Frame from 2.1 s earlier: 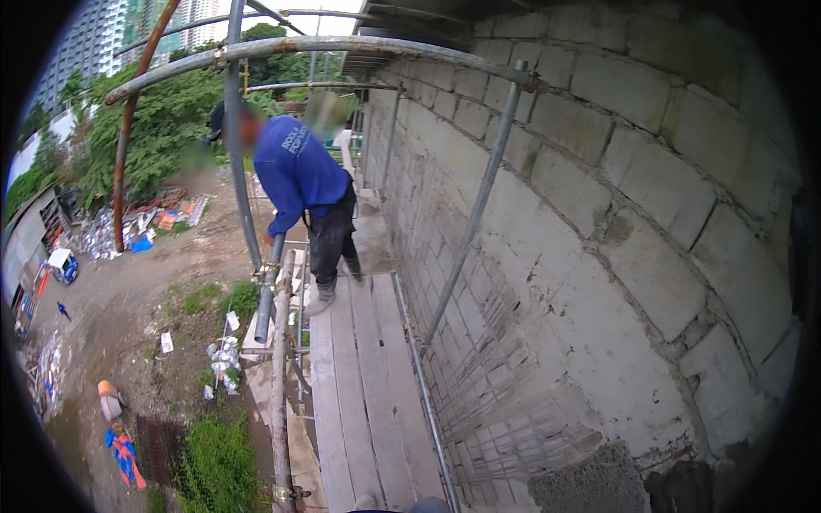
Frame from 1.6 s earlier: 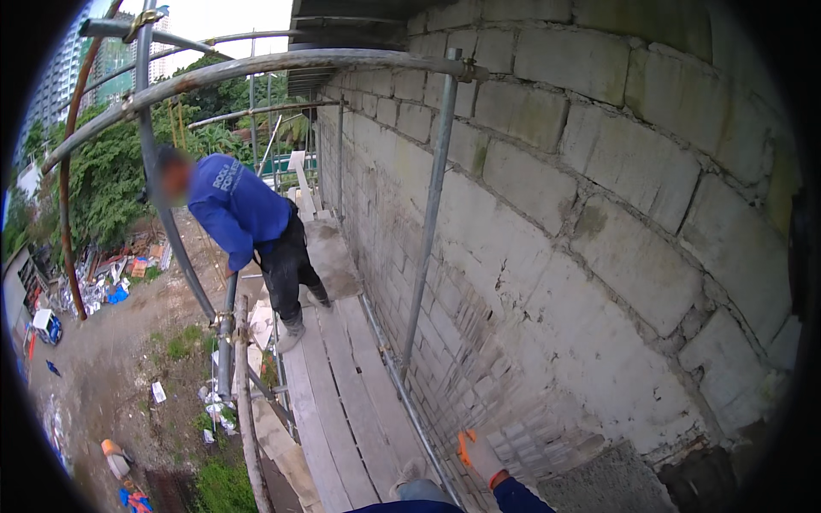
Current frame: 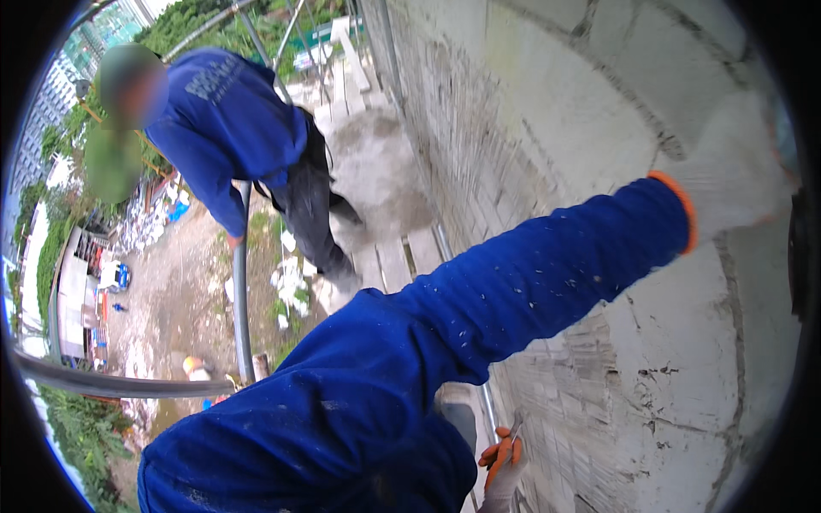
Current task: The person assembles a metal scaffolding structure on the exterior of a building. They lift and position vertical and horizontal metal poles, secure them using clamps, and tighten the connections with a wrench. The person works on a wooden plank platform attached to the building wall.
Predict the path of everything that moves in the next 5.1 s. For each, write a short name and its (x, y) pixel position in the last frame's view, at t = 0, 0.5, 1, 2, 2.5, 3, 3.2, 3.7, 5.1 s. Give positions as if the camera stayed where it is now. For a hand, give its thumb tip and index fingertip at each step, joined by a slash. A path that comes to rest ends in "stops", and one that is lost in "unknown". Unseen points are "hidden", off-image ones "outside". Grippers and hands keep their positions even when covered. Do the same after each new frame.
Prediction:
left hand: (782, 213)/(772, 150) (761, 196)/(760, 151) (763, 193)/(764, 154) (756, 196)/(778, 169) (753, 181)/(783, 171) unknown
right hand: (514, 435)/(501, 433) (621, 351)/(620, 352) unknown

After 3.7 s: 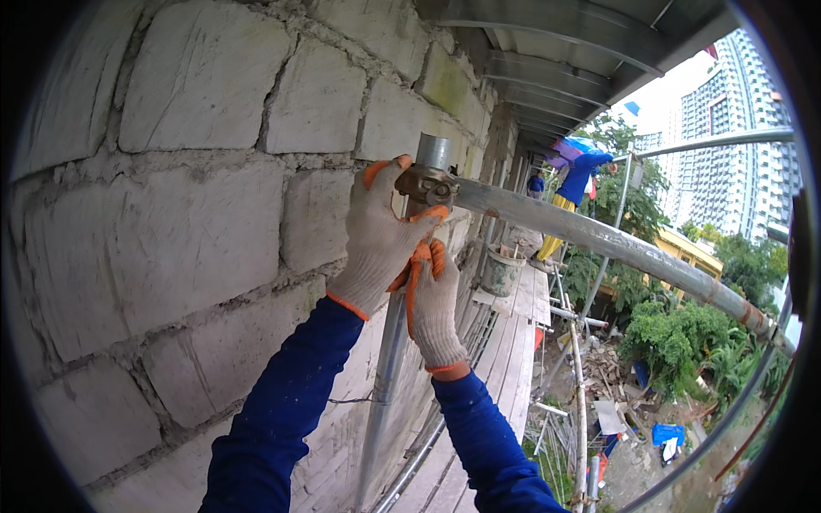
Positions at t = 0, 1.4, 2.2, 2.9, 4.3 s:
steel open-end wrench: (425, 237) (446, 222) (436, 223) hidden (440, 219)
left hand: (435, 214)/(407, 160) (415, 231)/(389, 198) (435, 137)/(435, 118) (411, 156)/(424, 137) (448, 146)/(452, 135)
right hand: (417, 243)/(406, 247) (455, 217)/(446, 259) (443, 229)/(417, 260) (471, 210)/(480, 224) (425, 221)/(400, 236)

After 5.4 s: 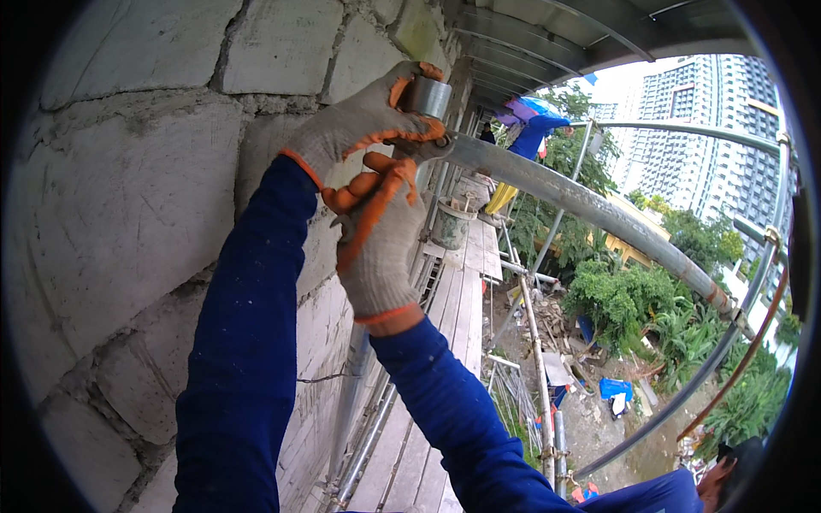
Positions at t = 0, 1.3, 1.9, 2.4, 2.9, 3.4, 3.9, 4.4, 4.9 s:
steel open-end wrench: (408, 159) (461, 164) hidden hidden hidden (425, 178) (459, 155) (576, 207) (570, 219)
rusty scaffold pole with clamps: (609, 218) (609, 218) (609, 218) (609, 218) (609, 218) (609, 218) (609, 218) (618, 222) (658, 248)
left hand: (441, 135)/(439, 77) (447, 109)/(444, 76) (426, 134)/(434, 84) (409, 120)/(421, 79) (404, 109)/(412, 83) (428, 100)/(434, 81) (424, 85)/(429, 79) (419, 107)/(416, 78) (433, 137)/(429, 107)
right hand: (405, 159)/(369, 158) (466, 176)/(463, 210) (371, 159)/(353, 156) (359, 150)/(343, 148) (473, 142)/(479, 154) (420, 195)/(398, 210) (467, 169)/(470, 194) (572, 203)/(575, 172) (596, 219)/(593, 210)

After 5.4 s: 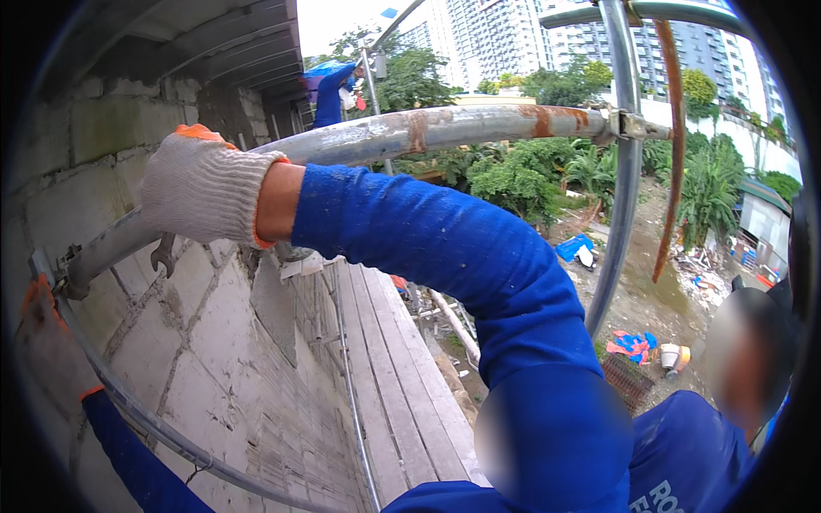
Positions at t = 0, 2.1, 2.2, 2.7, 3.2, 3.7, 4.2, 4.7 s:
steel open-end wrench: (166, 249) (156, 251) (153, 257) (173, 247) (198, 230) (238, 277) (356, 377) hidden
rusty scaffold pole with clamps: (359, 137) (147, 301) (144, 306) (102, 274) (134, 245) (243, 253) (467, 263) (550, 276)
right hand: (196, 216)/(179, 213) (250, 237)/(245, 225) (238, 232)/(234, 220) (192, 203)/(181, 186) (218, 201)/(194, 180) (256, 248)/(253, 238) (360, 357)/(356, 352) (451, 401)/(453, 396)

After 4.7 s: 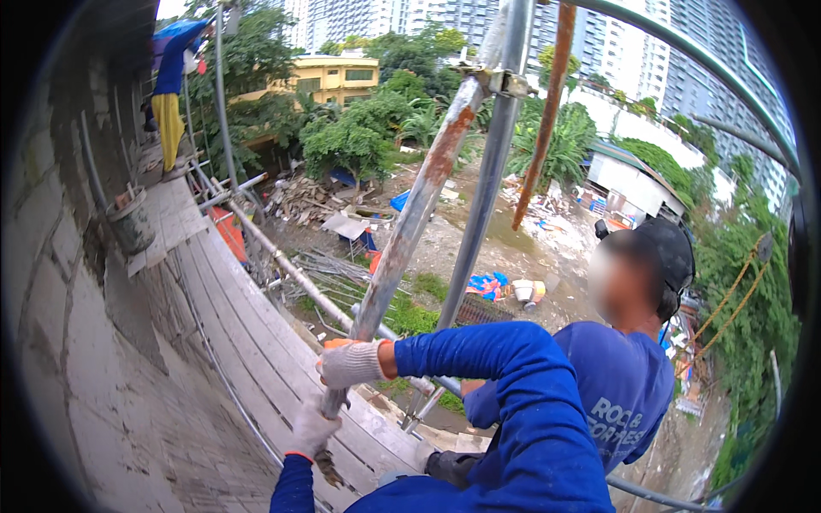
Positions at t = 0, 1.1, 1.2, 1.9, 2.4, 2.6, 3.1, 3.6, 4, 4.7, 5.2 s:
steel open-end wrench: hidden (495, 256) (509, 228) (521, 119) (523, 120) (523, 117) (543, 123) (531, 123) (522, 115) (515, 106) (527, 113)
rusty scaffold pole with clamps: (408, 231) (461, 209) (462, 208) (413, 184) (422, 186) (429, 185) (457, 178) (443, 181) (432, 165) (434, 156) (440, 172)
left hand: (339, 420)/(327, 401) (385, 393)/(379, 383) (384, 392)/(379, 381) (372, 330)/(368, 311) (405, 279)/(398, 262) (406, 279)/(399, 263) (412, 285)/(408, 266) (409, 285)/(405, 264) (406, 278)/(403, 255) (415, 257)/(413, 236) (418, 262)/(413, 247)
right hand: (338, 377)/(339, 372) (490, 254)/(487, 248) (502, 218)/(500, 211) (516, 141)/(529, 127) (515, 144)/(531, 131) (516, 135)/(528, 131) (528, 142)/(532, 143) (525, 143)/(536, 132) (514, 134)/(523, 130) (508, 124)/(514, 128) (523, 121)/(529, 127)

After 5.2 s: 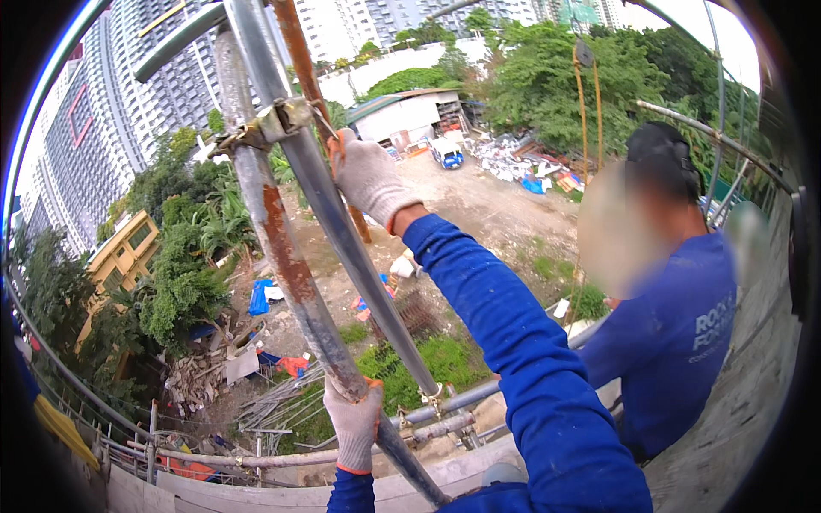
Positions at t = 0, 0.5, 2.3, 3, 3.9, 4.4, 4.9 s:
steel open-end wrench: (328, 131) (326, 129) hidden hidden hidden hidden (373, 106)
rusty scaffold pole with clamps: (295, 282) (292, 285) (335, 283) (340, 235) (348, 308) (323, 330) (336, 283)
left hand: (377, 385)/(355, 378) (373, 385)/(352, 376) (391, 386)/(366, 375) (401, 387)/(376, 370) (402, 395)/(377, 380) (399, 392)/(375, 377) (403, 397)/(379, 384)
right hand: (333, 144)/(342, 144) (330, 142)/(337, 139) (358, 114)/(372, 121) (390, 111)/(383, 109) (391, 116)/(389, 119) (366, 134)/(368, 139) (382, 146)/(376, 142)

